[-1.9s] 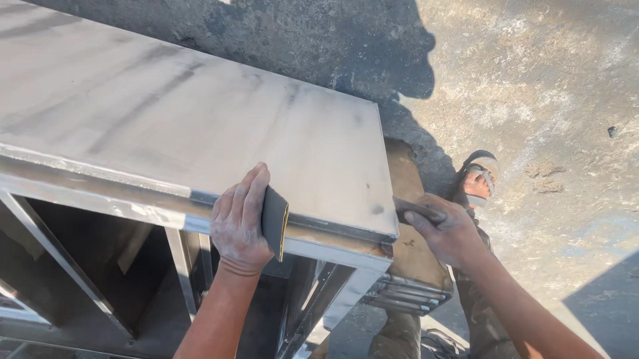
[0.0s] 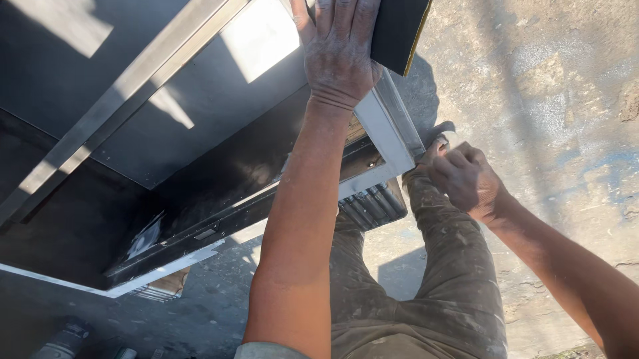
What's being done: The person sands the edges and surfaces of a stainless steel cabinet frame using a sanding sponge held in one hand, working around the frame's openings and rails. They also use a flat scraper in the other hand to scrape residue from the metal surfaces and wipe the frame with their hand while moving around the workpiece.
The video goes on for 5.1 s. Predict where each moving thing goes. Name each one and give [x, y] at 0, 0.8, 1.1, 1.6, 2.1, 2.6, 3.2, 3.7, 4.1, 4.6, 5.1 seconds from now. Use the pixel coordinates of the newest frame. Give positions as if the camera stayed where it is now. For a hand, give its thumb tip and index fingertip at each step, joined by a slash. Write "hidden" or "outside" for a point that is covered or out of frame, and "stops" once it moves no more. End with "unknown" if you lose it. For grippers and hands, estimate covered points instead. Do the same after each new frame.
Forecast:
black sanding pad with yellow edge: [401, 34] [290, 29] [290, 27] [290, 22] outside outside hidden hidden hidden hidden hidden
flat grey sandpaper scraper sheet: [445, 143] [414, 143] [363, 24] outside outside outside hidden hidden hidden hidden hidden
left hand: [397, 22]/outside outside outside outside outside outside unknown
right hand: [429, 172]/[421, 160] [423, 149]/[395, 130] [361, 9]/outside outside outside unknown

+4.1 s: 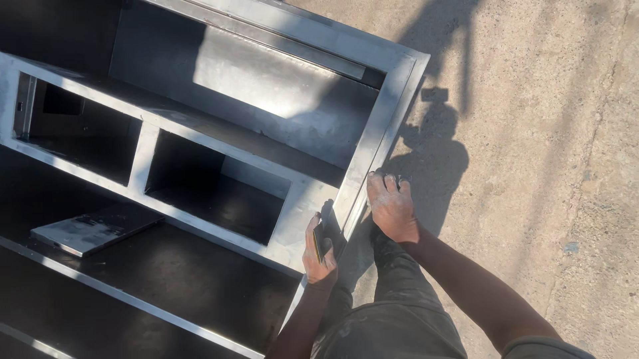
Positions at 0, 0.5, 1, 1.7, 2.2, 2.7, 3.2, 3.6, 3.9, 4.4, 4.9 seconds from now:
black sanding pad with yellow edge: [318, 239] [338, 199] [245, 295] [252, 324] [260, 318] [266, 304] [302, 197] [303, 186] [295, 184] [285, 184] [281, 175]
flat grey sandpaper scraper sheet: [373, 179] [414, 103] [373, 165] [326, 236] [336, 193] [347, 148] [358, 101] [355, 90] [231, 38] [333, 67] [300, 61]
left hand: [328, 236]/[314, 214] [340, 199]/[319, 169] [237, 280]/[228, 268] [257, 322]/[250, 309] [262, 317]/[255, 302] [268, 298]/[263, 285] [305, 188]/[285, 186] [308, 190]/[279, 190] [300, 188]/[273, 196] [299, 194]/[268, 204] [300, 194]/[261, 194]
right hand: [380, 180]/[377, 159] [410, 103]/[400, 83] unknown

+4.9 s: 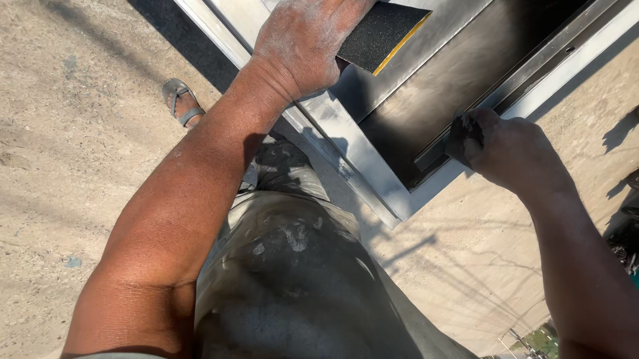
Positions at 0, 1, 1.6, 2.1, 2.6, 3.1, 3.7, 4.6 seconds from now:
black sanding pad with yellow edge: [384, 37] [411, 99] [379, 99] [377, 99] [381, 104] [425, 66] [412, 69] [449, 70]
flat grey sandpaper scraper sheet: [463, 139] [422, 172] [594, 35] [461, 135] [511, 84] [468, 131] [477, 136] [579, 28]
left hand: [325, 41]/outside [367, 101]/[412, 53] [355, 102]/[381, 47] [358, 103]/[381, 43] [362, 97]/[382, 48] [414, 88]/[411, 52] [394, 79]/[383, 66] [418, 77]/[423, 51]
right hand: [450, 150]/[464, 121] [445, 176]/[442, 145] [573, 71]/[571, 36] [487, 131]/[451, 117] [521, 109]/[519, 101] [494, 141]/[468, 113] [526, 117]/[519, 84] [561, 45]/[579, 33]

